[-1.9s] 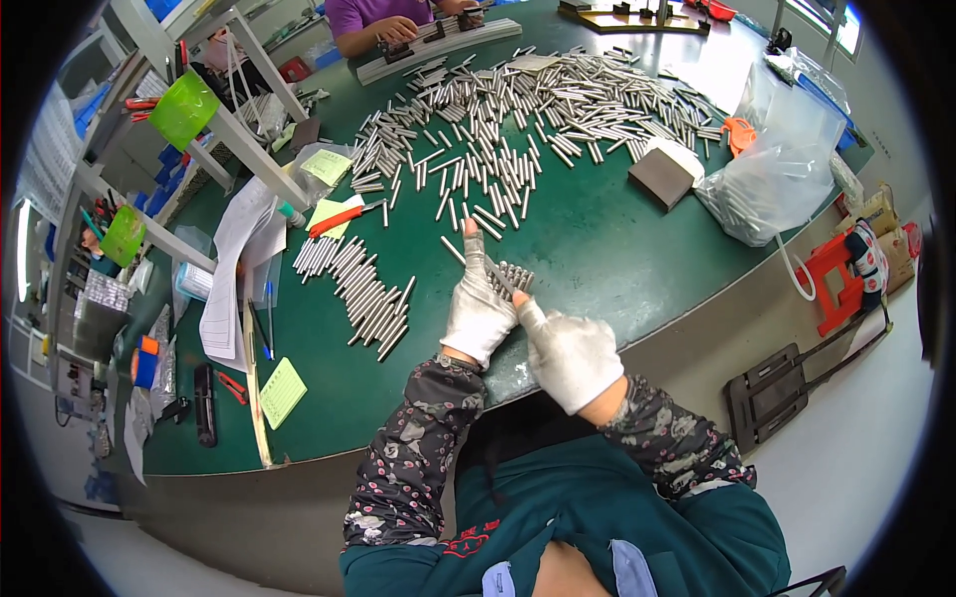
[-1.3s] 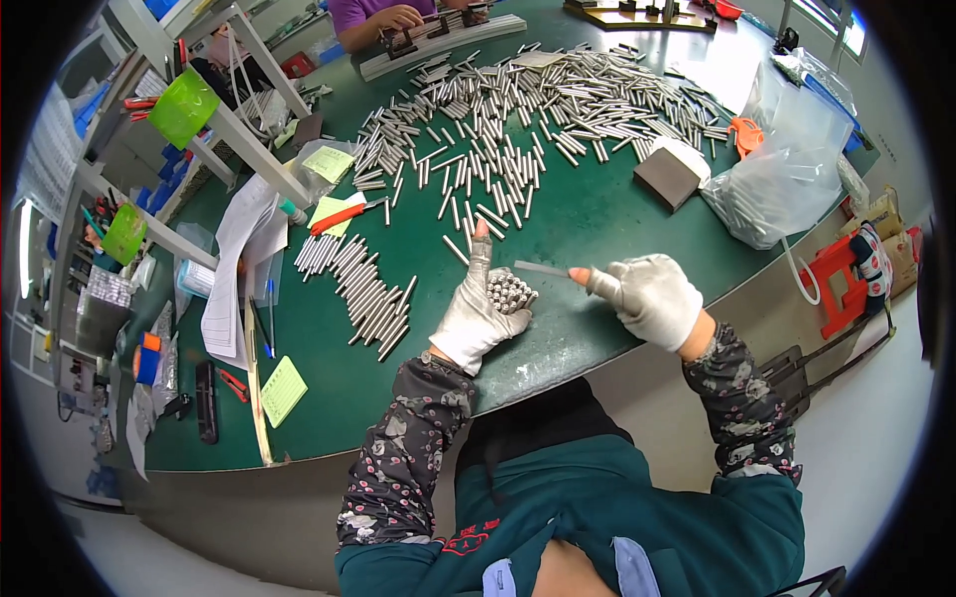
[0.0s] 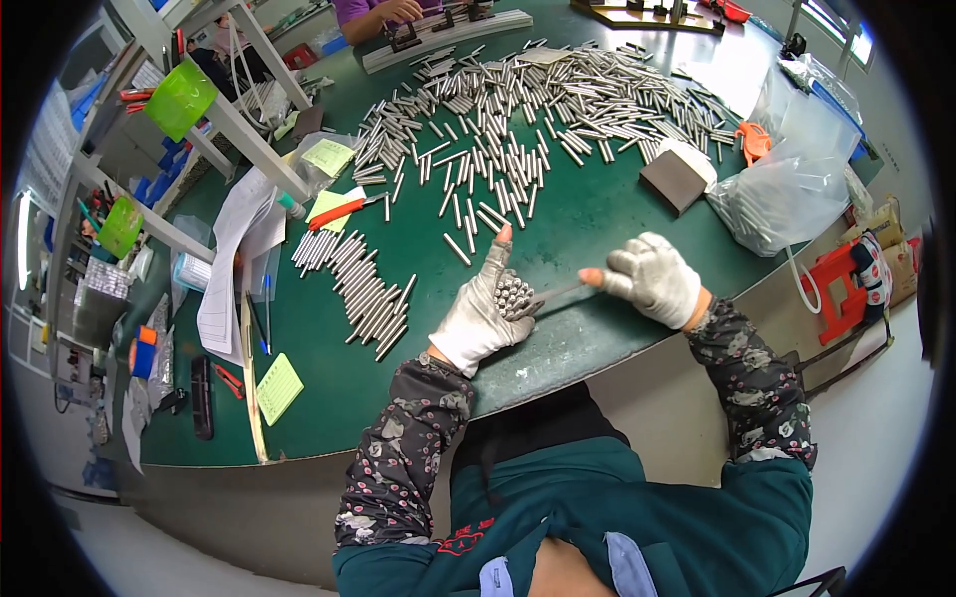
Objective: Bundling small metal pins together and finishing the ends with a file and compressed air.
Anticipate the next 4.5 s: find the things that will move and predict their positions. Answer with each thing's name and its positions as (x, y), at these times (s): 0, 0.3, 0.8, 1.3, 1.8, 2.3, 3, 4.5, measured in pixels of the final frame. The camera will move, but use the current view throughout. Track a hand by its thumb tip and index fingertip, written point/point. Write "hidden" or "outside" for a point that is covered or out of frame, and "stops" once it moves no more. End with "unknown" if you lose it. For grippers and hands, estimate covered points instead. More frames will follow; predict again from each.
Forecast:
thin metal file with red handle: (565, 288) (566, 279) (548, 290) (577, 267) (538, 279) (553, 258) (537, 276) (605, 269)
right hand: (612, 284)/(575, 273) (613, 276)/(580, 263) (605, 283)/(572, 272) (620, 275)/(590, 261) (594, 276)/(566, 267) (603, 255)/(577, 245) (588, 268)/(574, 265) (642, 267)/(625, 258)

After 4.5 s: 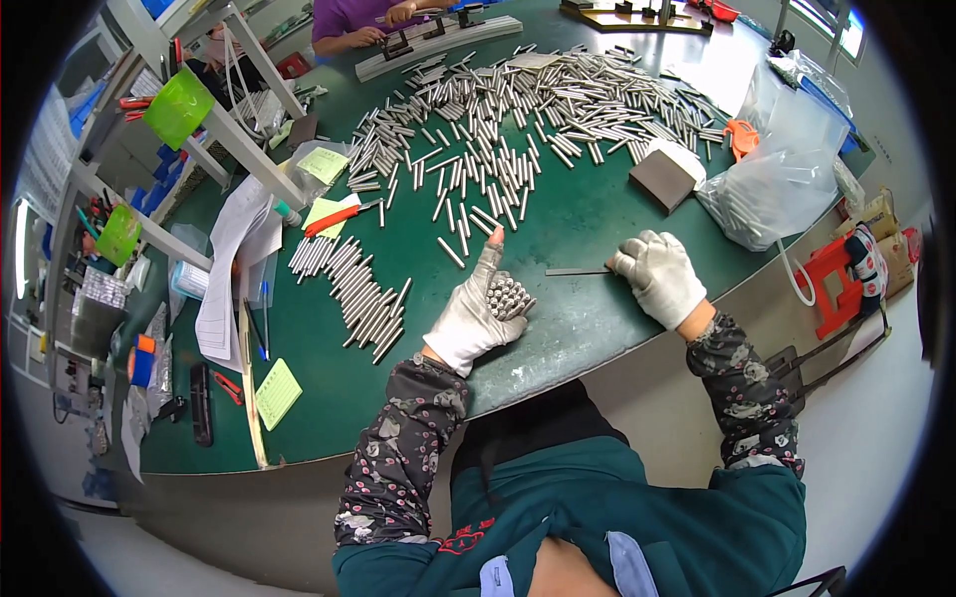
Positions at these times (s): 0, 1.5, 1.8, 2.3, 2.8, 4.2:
bundle of small metal pins: (508, 297) (508, 297) (512, 297) (511, 296) (508, 297) (462, 284)
thin metal file with red handle: (595, 272) (639, 271) stops
dark brown sanding block: (662, 181) (536, 247) (532, 258) (537, 246) (543, 265) (591, 266)
left hand: (521, 328)/(497, 234) (524, 325)/(485, 227) (531, 322)/(493, 222) (528, 322)/(484, 225) (523, 324)/(492, 229) (479, 277)/(453, 229)
right hand: (632, 268)/(615, 260) (543, 292)/(529, 239) (546, 296)/(531, 245) (544, 285)/(530, 236) (551, 297)/(542, 249) (532, 313)/(527, 280)

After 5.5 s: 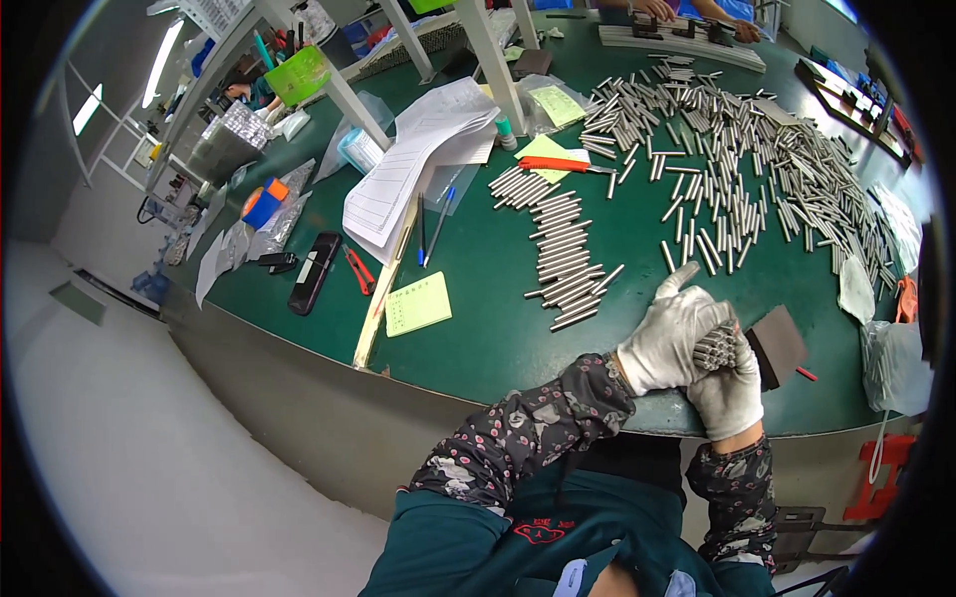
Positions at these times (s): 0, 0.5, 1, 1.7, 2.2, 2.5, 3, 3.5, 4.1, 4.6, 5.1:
bundle of small metal pins: (715, 348) (693, 343) (692, 344) (688, 336) (681, 329) (683, 333) (685, 333) (684, 337) (678, 313) (682, 309) (689, 312)
dark brown sanding block: (774, 346) (774, 346) (774, 346) (774, 346) (774, 346) (774, 346) (774, 346) (774, 346) (774, 346) (763, 331) (785, 291)
left hand: (723, 350)/(734, 300) (707, 346)/(711, 324) (706, 346)/(713, 324) (701, 351)/(709, 321) (695, 353)/(697, 319) (695, 341)/(702, 311) (701, 347)/(704, 316) (701, 352)/(707, 314) (693, 343)/(696, 301) (688, 337)/(694, 290) (695, 340)/(701, 300)
right hand: (740, 331)/(714, 308) (719, 328)/(693, 307) (718, 331)/(691, 305) (714, 327)/(686, 303) (718, 323)/(689, 304) (710, 330)/(686, 305) (713, 330)/(692, 309) (714, 336)/(698, 314) (714, 352)/(695, 332) (746, 356)/(783, 309) (758, 321)/(785, 270)

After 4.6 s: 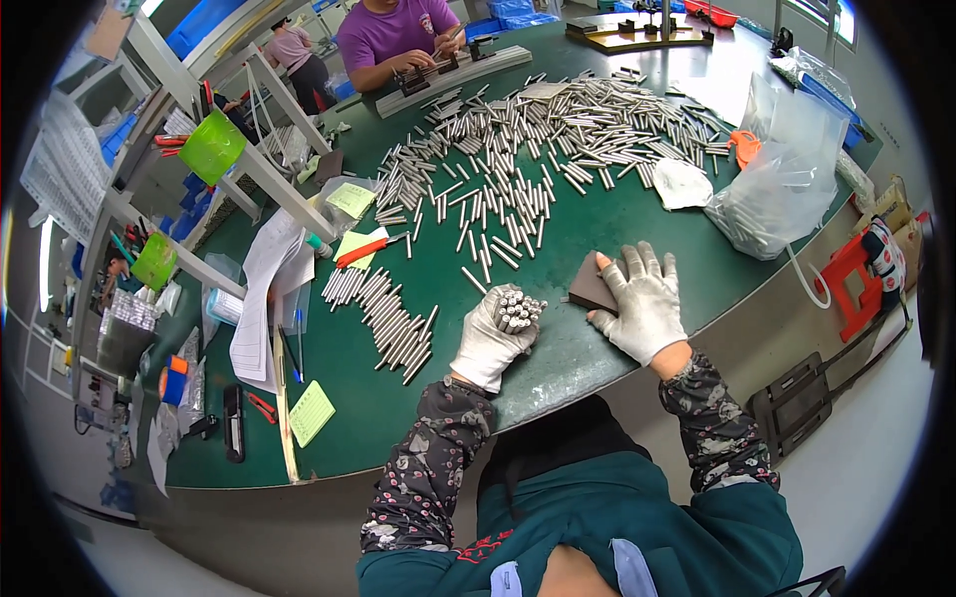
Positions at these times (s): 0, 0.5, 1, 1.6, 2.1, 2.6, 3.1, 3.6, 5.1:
bundle of small metal pins: (517, 310) (521, 309) (524, 311) (516, 319) (522, 314) (515, 318) (515, 318) (518, 315) (536, 306)
dark brown sanding block: (600, 284) (582, 244) (587, 228) (541, 283) (576, 253) (606, 247) (613, 255) stops
left hand: (535, 328)/(519, 289) (540, 328)/(527, 294) (543, 334)/(531, 293) (540, 335)/(531, 294) (536, 337)/(529, 296) (536, 336)/(522, 300) (537, 336)/(523, 302) (537, 335)/(526, 298) (549, 327)/(541, 289)
right hand: (597, 312)/(609, 255) (572, 283)/(569, 229) (569, 275)/(561, 225) (555, 298)/(548, 251) (573, 295)/(574, 242) (580, 288)/(581, 267) (542, 309)/(541, 299) (543, 300)/(545, 295) (554, 246)/(554, 244)

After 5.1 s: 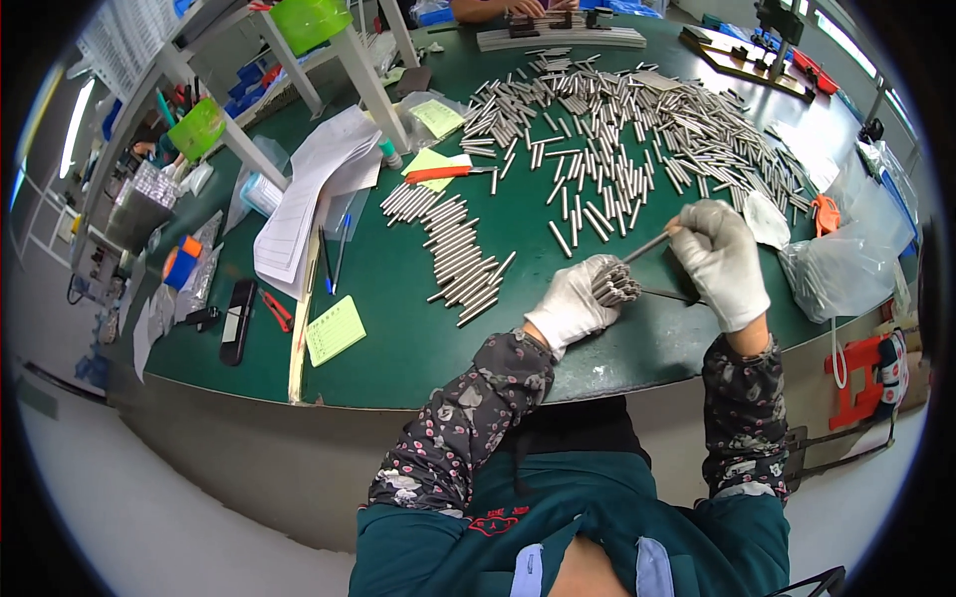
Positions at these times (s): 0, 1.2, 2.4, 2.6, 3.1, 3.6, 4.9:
bundle of small metal pins: (614, 285) (594, 274) (564, 274) (562, 273) (573, 275) (569, 273) (586, 280)
dark brown sanding block: (700, 263) (700, 263) (700, 263) (700, 263) (700, 263) (700, 263) (676, 252)
single metal pin: (645, 248) (619, 281) hidden hidden hidden hidden hidden
left hand: (620, 310)/(623, 271) (612, 309)/(607, 259) (593, 288)/(597, 258) (595, 289)/(597, 257) (599, 306)/(608, 271) (600, 302)/(605, 266) (603, 307)/(599, 264)
right hand: (671, 235)/(670, 232) (621, 287)/(617, 267) (580, 309)/(571, 241) (572, 310)/(571, 243) (581, 301)/(576, 237) (587, 309)/(570, 247) (667, 290)/(682, 245)

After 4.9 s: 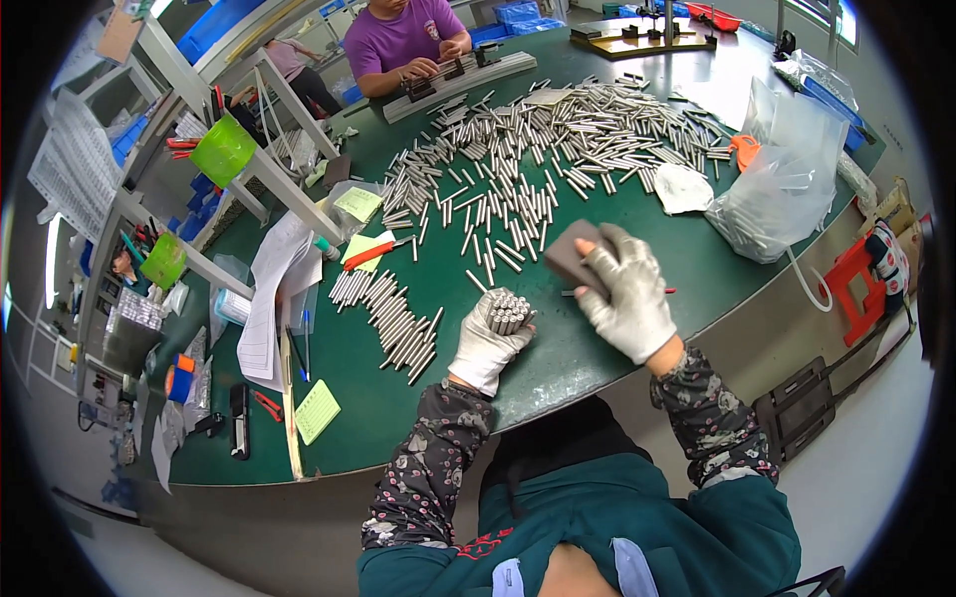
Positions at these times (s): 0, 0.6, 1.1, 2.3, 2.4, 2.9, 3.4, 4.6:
bundle of small metal pins: (509, 312) (515, 310) (516, 313) (523, 326) (523, 327) (522, 330) (517, 321) hidden
dark brown sanding block: (583, 258) (533, 263) (542, 254) (530, 303) (573, 260) (576, 278) (582, 284) (525, 288)
right hand: (585, 297)/(584, 251) (560, 297)/(542, 263) (561, 286)/(544, 255) (543, 333)/(522, 297) (574, 294)/(566, 253) (573, 315)/(565, 270) (581, 314)/(578, 277) (551, 302)/(540, 262)

